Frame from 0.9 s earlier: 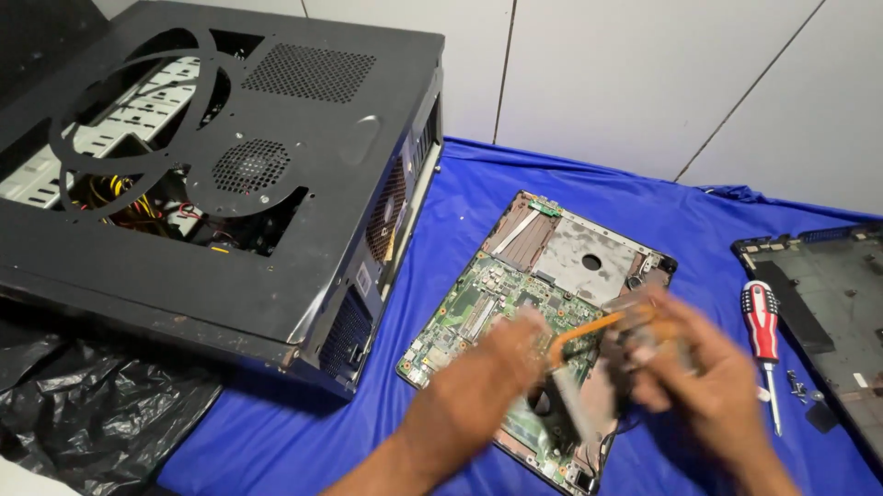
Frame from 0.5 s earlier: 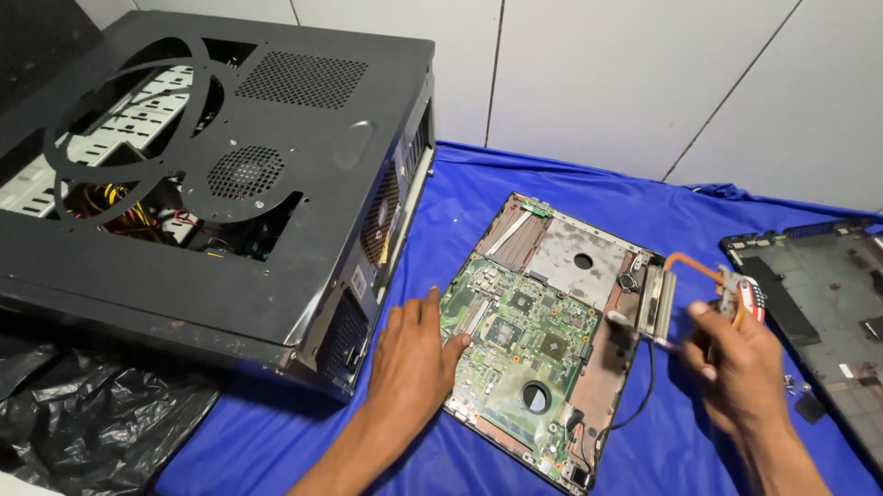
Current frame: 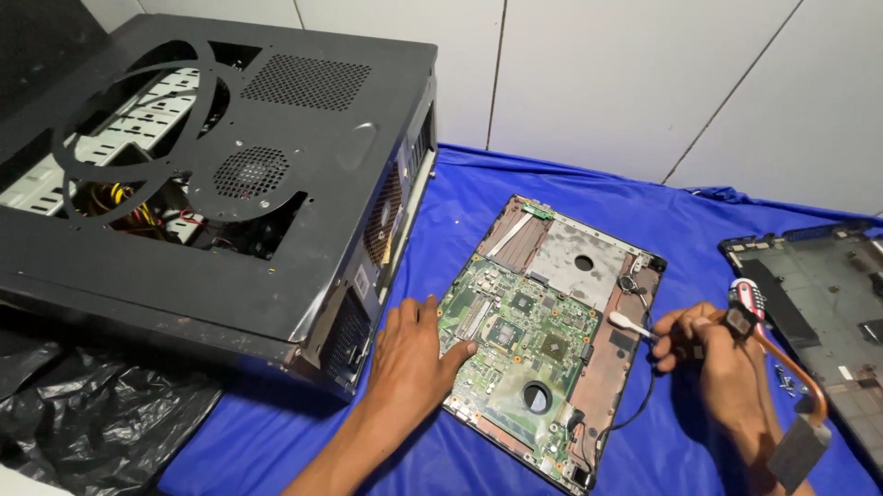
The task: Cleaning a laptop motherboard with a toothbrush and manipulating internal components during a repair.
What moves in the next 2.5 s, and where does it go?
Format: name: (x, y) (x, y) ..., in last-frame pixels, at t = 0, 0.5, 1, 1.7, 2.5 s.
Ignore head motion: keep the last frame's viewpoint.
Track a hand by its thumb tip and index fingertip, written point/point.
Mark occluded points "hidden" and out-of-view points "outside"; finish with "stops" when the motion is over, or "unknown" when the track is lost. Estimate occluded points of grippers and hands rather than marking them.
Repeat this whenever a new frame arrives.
copper heat pipe heatsink: (791, 375) (733, 370) (716, 379) (583, 338) (590, 374)
open laptop chassis with green motherboard: (546, 339) (551, 347) (554, 357) (557, 348) (557, 348)
pink and white toothbrush: (660, 339) (644, 323) (657, 311) (672, 315) (672, 315)
left hand: (473, 343)/(431, 296) (494, 387)/(450, 373) (497, 421)/(452, 402) (553, 402)/(560, 370) (551, 442)/(559, 438)
right hand: (699, 321)/(668, 338) (676, 319)/(650, 358) (670, 321)/(661, 352) (590, 354)/(630, 368) (639, 340)/(625, 336)

